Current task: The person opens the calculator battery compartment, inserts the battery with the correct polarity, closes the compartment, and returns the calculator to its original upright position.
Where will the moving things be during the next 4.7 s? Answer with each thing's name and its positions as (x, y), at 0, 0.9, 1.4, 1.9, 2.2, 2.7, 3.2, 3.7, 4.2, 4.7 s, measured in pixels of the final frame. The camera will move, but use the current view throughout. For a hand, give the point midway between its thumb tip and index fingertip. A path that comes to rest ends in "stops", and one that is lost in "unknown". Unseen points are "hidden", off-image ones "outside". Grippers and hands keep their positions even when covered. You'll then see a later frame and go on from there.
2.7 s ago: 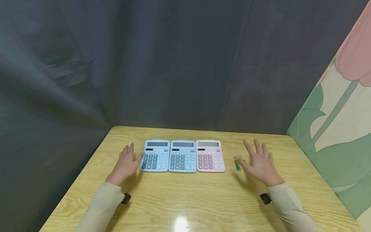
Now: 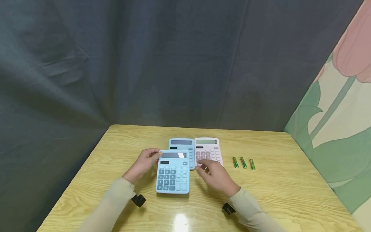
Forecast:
light blue calculator: (173, 171) (186, 180) (187, 180) (188, 179) (188, 178) (187, 180) (187, 181) (188, 188) (191, 190) (193, 190)
light blue battery cover: hidden hidden hidden hidden hidden hidden (189, 170) (190, 176) stops
left hand: (167, 153) (180, 160) (188, 162) (203, 173) (200, 172) (197, 168) (187, 166) (183, 174) (184, 177) (186, 179)
right hand: (200, 165) (204, 170) (204, 169) (202, 168) (199, 167) (195, 164) (196, 167) (195, 179) stops

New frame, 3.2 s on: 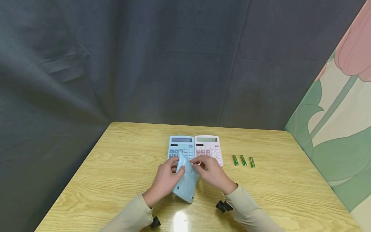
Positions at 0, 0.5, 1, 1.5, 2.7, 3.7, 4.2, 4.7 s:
light blue calculator: (187, 179) (188, 185) (191, 187) stops
light blue battery cover: (189, 167) (190, 173) (190, 176) (191, 175) (191, 173) (199, 170) (217, 177) (220, 178)
left hand: (187, 163) (183, 171) (184, 175) stops
right hand: (196, 164) (195, 176) (195, 178) (195, 178) (196, 178) (207, 174) (224, 180) (229, 184)

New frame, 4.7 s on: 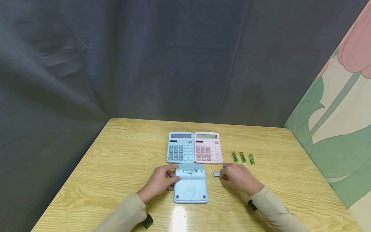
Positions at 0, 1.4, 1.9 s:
right hand: (228, 180) (237, 155) unknown

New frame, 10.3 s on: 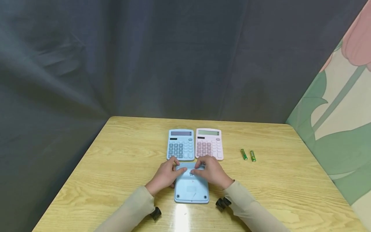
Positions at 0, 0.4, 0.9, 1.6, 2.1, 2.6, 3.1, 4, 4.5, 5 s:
light blue calculator: (191, 182) (191, 182) (192, 183) (191, 182) (191, 183) (191, 182) (189, 175) (188, 173) (189, 173) (186, 180)
left hand: (188, 168) (188, 168) (188, 168) (188, 168) (187, 166) (185, 167) (182, 163) (183, 163) (183, 160) (188, 163)
right hand: (198, 171) (198, 171) (196, 171) (198, 169) (201, 165) (206, 165) (203, 161) (201, 160) (200, 157) (194, 160)

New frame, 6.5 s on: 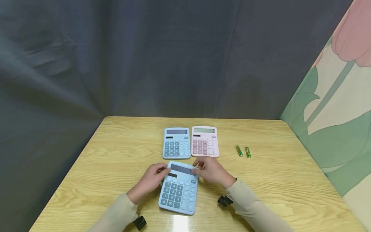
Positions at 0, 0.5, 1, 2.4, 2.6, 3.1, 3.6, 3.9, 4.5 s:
light blue calculator: (180, 188) (158, 183) (136, 166) (141, 145) (142, 143) stops
left hand: (176, 170) (152, 170) (130, 156) (137, 152) (138, 150) (138, 149) (163, 151) (173, 155) (170, 153)
right hand: (197, 170) (199, 170) (199, 171) (197, 171) (198, 171) (199, 171) (199, 166) (197, 159) (195, 160)

